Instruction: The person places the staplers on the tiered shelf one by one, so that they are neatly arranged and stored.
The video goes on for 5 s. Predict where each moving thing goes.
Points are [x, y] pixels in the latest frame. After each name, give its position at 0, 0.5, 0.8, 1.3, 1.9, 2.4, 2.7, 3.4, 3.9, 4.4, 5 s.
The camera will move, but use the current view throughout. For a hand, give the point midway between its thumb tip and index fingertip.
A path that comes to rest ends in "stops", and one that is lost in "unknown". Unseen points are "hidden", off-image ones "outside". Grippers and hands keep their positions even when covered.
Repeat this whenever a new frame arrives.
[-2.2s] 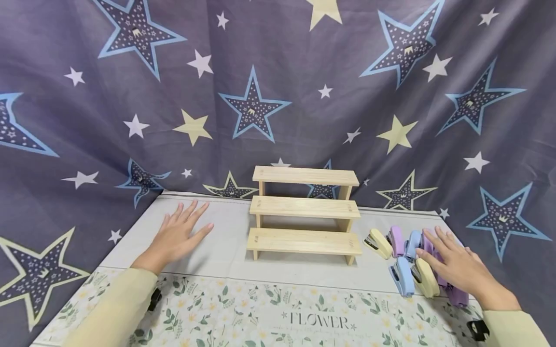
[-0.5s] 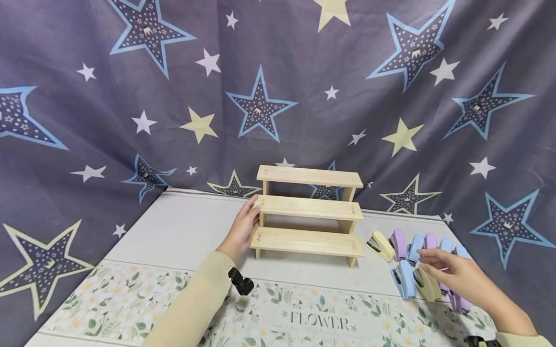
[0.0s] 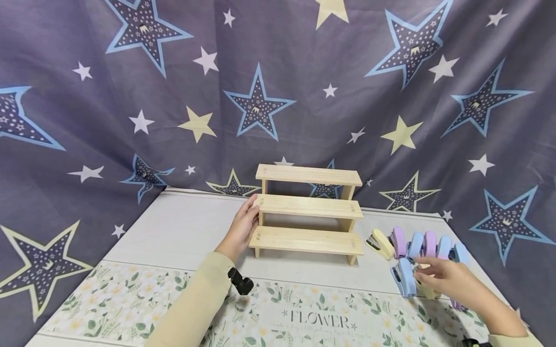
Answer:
light blue stapler: [405, 278] [404, 278] [403, 277] [399, 261] [350, 218] [316, 188] [301, 177] [291, 163] stops
right hand: [405, 268] [399, 275] [398, 279] [393, 262] [347, 221] [309, 189] [296, 177] [286, 165] [282, 166] [281, 169] [290, 170]

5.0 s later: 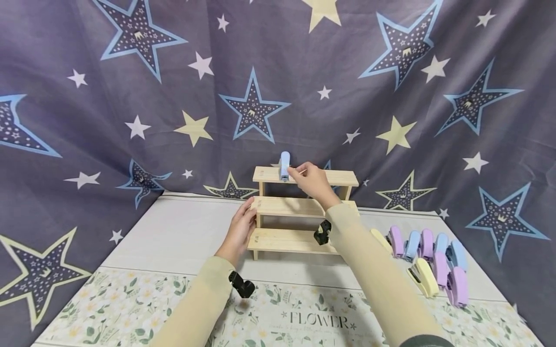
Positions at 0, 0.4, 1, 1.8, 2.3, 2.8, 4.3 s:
pale yellow stapler: [424, 278] [424, 278] [424, 278] [424, 278] [424, 278] [425, 278] [404, 246]
right hand: [286, 171] [298, 178] [329, 189] [386, 233] [415, 257] [415, 272] [395, 247]

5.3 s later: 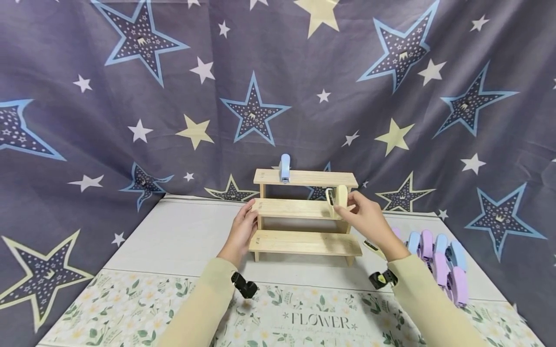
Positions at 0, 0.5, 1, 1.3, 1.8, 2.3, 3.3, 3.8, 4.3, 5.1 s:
pale yellow stapler: [338, 200] [317, 179] [312, 168] stops
right hand: [333, 205] [312, 183] [306, 171] [305, 170] [302, 171] [301, 171] [322, 182] [353, 201] [370, 230] [372, 249]

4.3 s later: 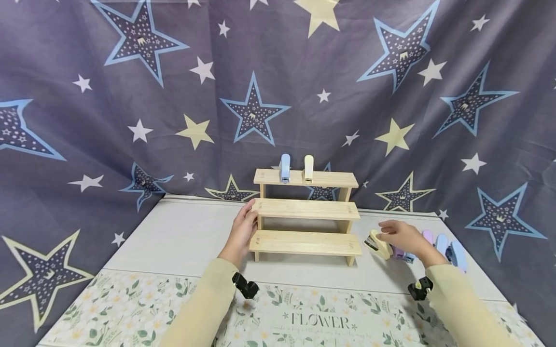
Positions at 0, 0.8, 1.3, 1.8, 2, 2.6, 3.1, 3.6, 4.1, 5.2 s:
pale yellow stapler: [378, 245] [379, 248] [379, 244] [381, 219] [379, 209] [348, 178] [334, 169] stops
right hand: [370, 230] [372, 249] [374, 245] [375, 219] [373, 208] [343, 178] [328, 171] [323, 170] [324, 167] [362, 201]

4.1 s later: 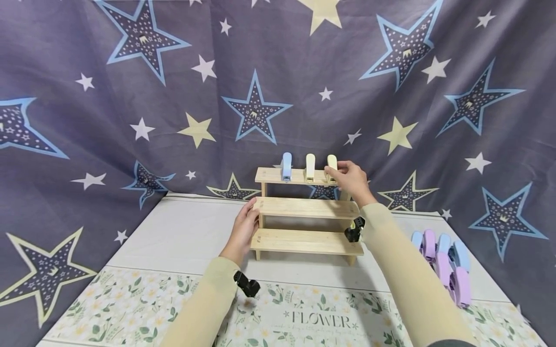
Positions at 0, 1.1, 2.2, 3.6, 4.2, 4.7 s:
purple stapler: [397, 240] [397, 240] [396, 243] [388, 214] [337, 203] [302, 200]
right hand: [326, 166] [364, 200] [391, 235] [381, 210] [332, 200] [297, 197]

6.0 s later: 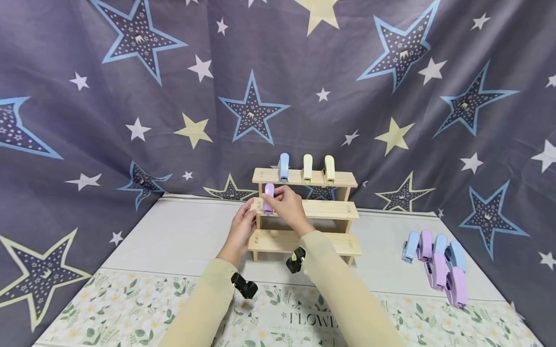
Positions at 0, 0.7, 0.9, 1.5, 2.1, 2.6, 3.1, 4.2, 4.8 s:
light blue stapler: [410, 247] [410, 247] [410, 247] [410, 247] [410, 247] [410, 247] [410, 247] [404, 248] [401, 236]
right hand: [263, 194] [265, 192] [269, 193] [288, 202] [346, 212] [396, 225] [409, 232] [399, 244] [395, 230]

